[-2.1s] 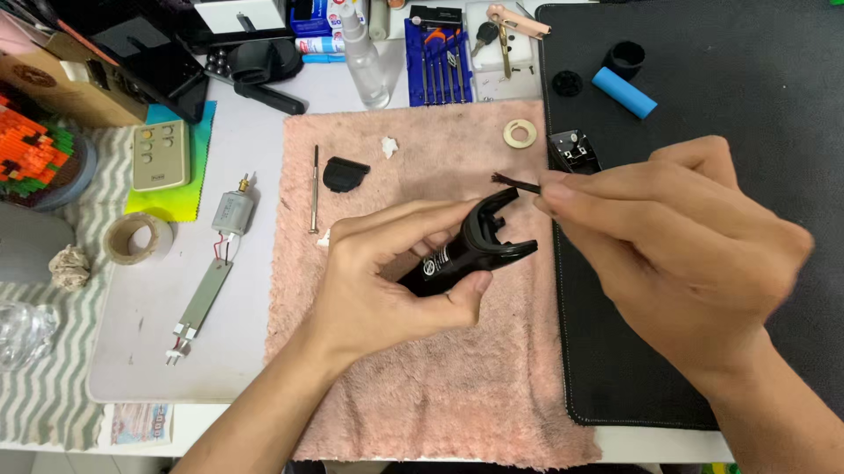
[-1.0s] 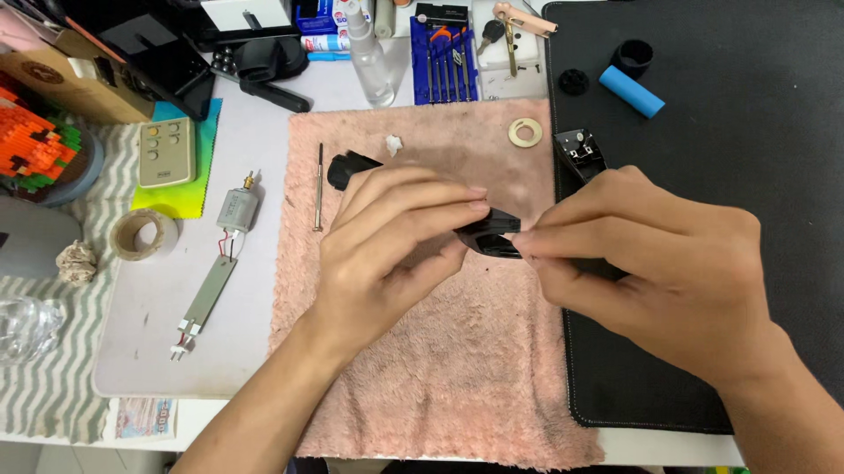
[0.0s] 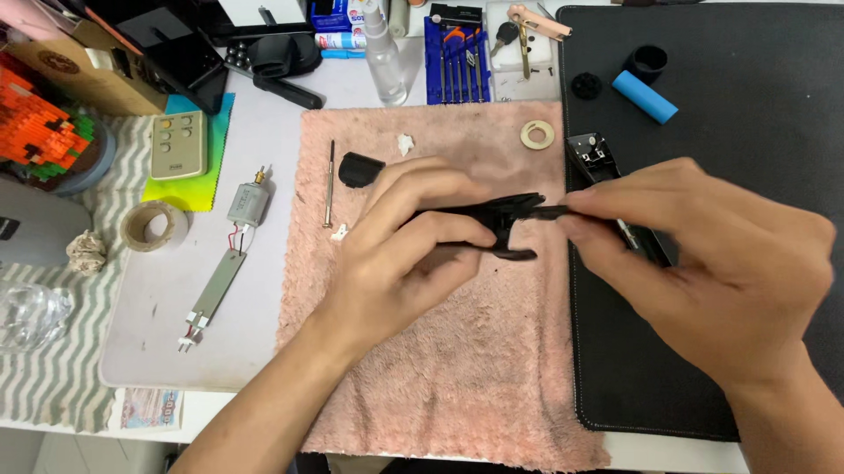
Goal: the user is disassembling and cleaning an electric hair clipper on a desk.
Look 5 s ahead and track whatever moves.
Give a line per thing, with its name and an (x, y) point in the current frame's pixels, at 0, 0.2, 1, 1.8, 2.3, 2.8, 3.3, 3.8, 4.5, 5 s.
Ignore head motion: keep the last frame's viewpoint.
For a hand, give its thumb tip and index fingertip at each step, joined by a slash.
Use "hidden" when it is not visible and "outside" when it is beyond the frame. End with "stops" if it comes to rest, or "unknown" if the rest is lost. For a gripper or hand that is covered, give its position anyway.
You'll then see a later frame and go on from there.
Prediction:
black clipper housing shell with forked end: (455, 224) (452, 235) (477, 272) (500, 285) (472, 295) (481, 299) (480, 306) stops
small black cleaning brush: (557, 211) (542, 213) (556, 196) (560, 214) (510, 198) (487, 231) (465, 235) (462, 244) (471, 263) (474, 270)
left hand: (482, 233)/(486, 235) (493, 247)/(482, 191) (462, 222)/(491, 185) (484, 246)/(507, 221) (438, 263)/(447, 199) (450, 271)/(460, 210) (453, 276)/(457, 229) (456, 275)/(464, 229) (453, 277)/(465, 223) (450, 276)/(458, 228)
right hand: (557, 210)/(578, 202) (553, 222)/(559, 224) (560, 192)/(565, 189) (546, 206)/(541, 201) (513, 201)/(510, 176) (493, 224)/(489, 217) (462, 231)/(460, 214) (461, 226)/(463, 230) (480, 258)/(472, 266) (482, 268)/(482, 270)

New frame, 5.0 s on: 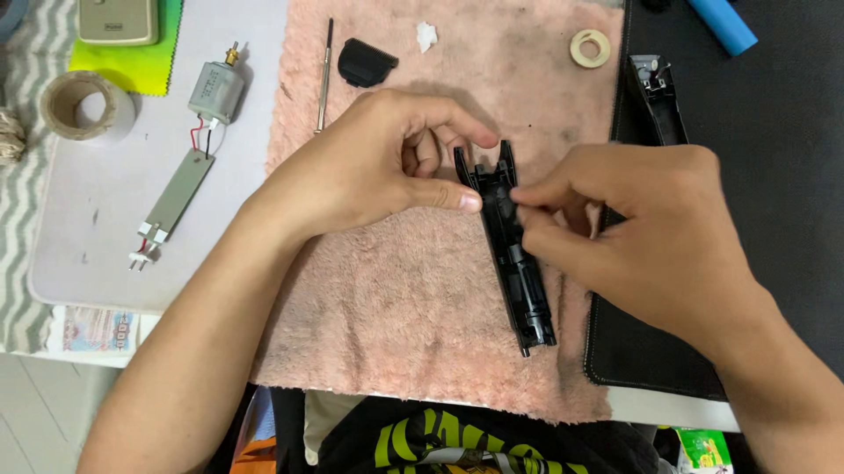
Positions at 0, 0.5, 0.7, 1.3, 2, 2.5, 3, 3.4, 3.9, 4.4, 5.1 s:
black clipper housing shell with forked end: (509, 250) (511, 251) (511, 252) (510, 249) (496, 257) (483, 257) (492, 256) (499, 254) (492, 238) (494, 238) (486, 225)
small black cleaning brush: (510, 205) (515, 183) (511, 201) (511, 187) (509, 238) (501, 278) (505, 250) (490, 223) (552, 287) (585, 318) (529, 299)
left hand: (475, 210)/(494, 153) (478, 209)/(498, 153) (476, 210)/(496, 154) (474, 211)/(496, 154) (442, 229)/(488, 137) (434, 245)/(471, 175) (437, 239)/(472, 175) (445, 239)/(481, 150) (444, 225)/(467, 150) (448, 223)/(473, 154) (427, 205)/(472, 145)
right hand: (520, 205)/(521, 207) (518, 189)/(516, 170) (510, 206)/(508, 197) (513, 205)/(508, 191) (520, 246)/(524, 247) (510, 289)/(512, 283) (509, 252)/(523, 250) (499, 208)/(506, 221) (548, 283)/(551, 281) (574, 318)/(578, 315) (524, 290)/(526, 294)

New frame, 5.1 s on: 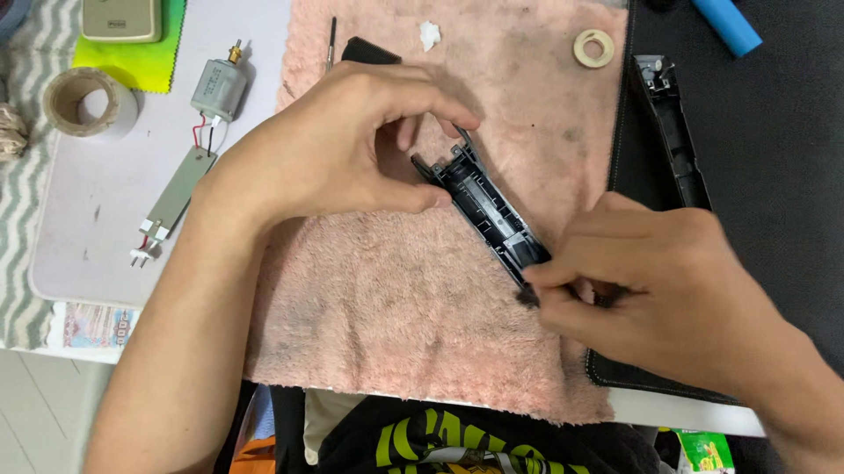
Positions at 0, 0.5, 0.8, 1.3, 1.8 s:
black clipper housing shell with forked end: (491, 221) (518, 232) stops
small black cleaning brush: (534, 295) (625, 326) (695, 382) (747, 401) (813, 427)
black desk mat: (783, 155) (783, 155) (783, 155) outside outside
pink towel: (438, 190) (438, 190) (438, 190) (444, 209) (457, 232)
left hand: (432, 201)/(477, 139) (440, 198)/(484, 92) (519, 243)/(546, 226) outside/(578, 406) outside
right hand: (529, 286)/(531, 290) (611, 343)/(570, 320) (655, 380)/(621, 358) (662, 393)/(690, 408) (825, 395)/(815, 404)

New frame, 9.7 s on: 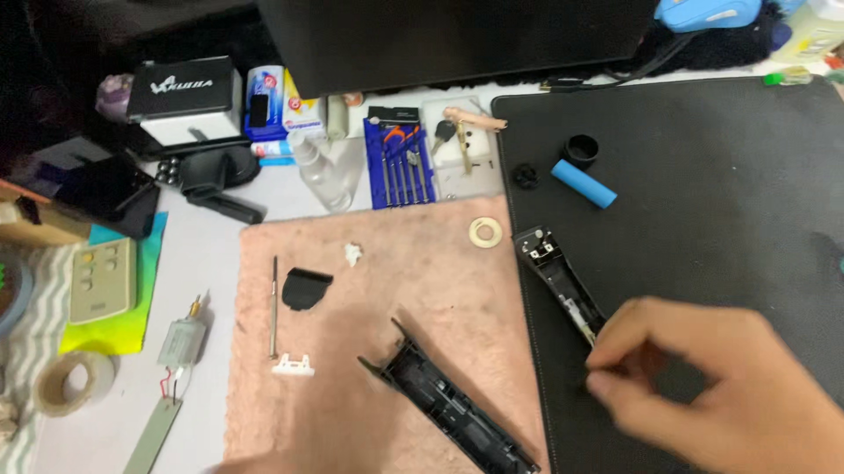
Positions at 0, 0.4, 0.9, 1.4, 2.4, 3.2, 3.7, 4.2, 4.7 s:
black clipper housing shell with forked end: (448, 411) (463, 384) (499, 416) (434, 407) (424, 320) stops
small black cleaning brush: (596, 367) (663, 275) (628, 347) (625, 278) (674, 225) (522, 416) outside outside (462, 426)
black clipper blade head: (306, 288) (306, 288) (306, 288) (306, 288) (298, 294) (342, 404) (348, 458) (370, 452) (376, 448)
right hand: (594, 385)/(600, 383) (669, 279)/(677, 268) (636, 357)/(638, 341) (616, 295)/(614, 257) (656, 222)/(632, 212) (522, 422)/(510, 423) outside outside (447, 425)/(447, 430)

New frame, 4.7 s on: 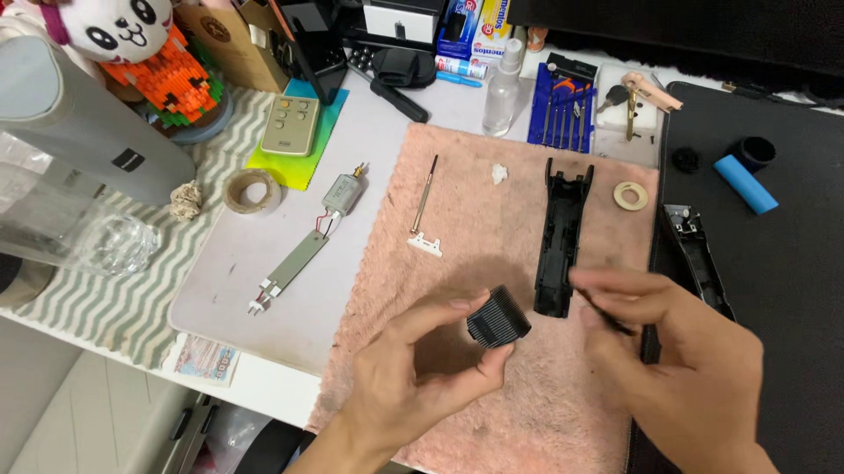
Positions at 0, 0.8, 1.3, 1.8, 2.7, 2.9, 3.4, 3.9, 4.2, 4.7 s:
small black cleaning brush: (603, 313) (560, 335) (553, 347) (539, 340) (578, 327) (586, 325) (625, 272) (661, 266) (657, 262) (567, 271)
black clipper blade head: (497, 319) (499, 323) (500, 325) (502, 326) (511, 337) (502, 315) (506, 173) (520, 177) (509, 189) (509, 189)
small white plastic piece: (500, 174) (500, 174) (500, 174) (500, 174) (500, 174) (500, 174) hidden hidden hidden (489, 272)
left hand: (510, 345)/(454, 302) (515, 353)/(468, 305) (515, 354)/(468, 309) (516, 356)/(467, 312) (527, 370)/(491, 334) (520, 355)/(491, 306) (534, 187)/(516, 168) (532, 204)/(530, 148) (494, 187)/(508, 160) (492, 288)/(497, 274)
right hand: (585, 311)/(589, 311) (564, 337)/(558, 330) (555, 339)/(553, 339) (549, 336)/(545, 346) (548, 329)/(546, 343) (580, 314)/(571, 310) (639, 283)/(634, 270) (670, 279)/(668, 262) (669, 273)/(663, 253) (573, 284)/(563, 269)

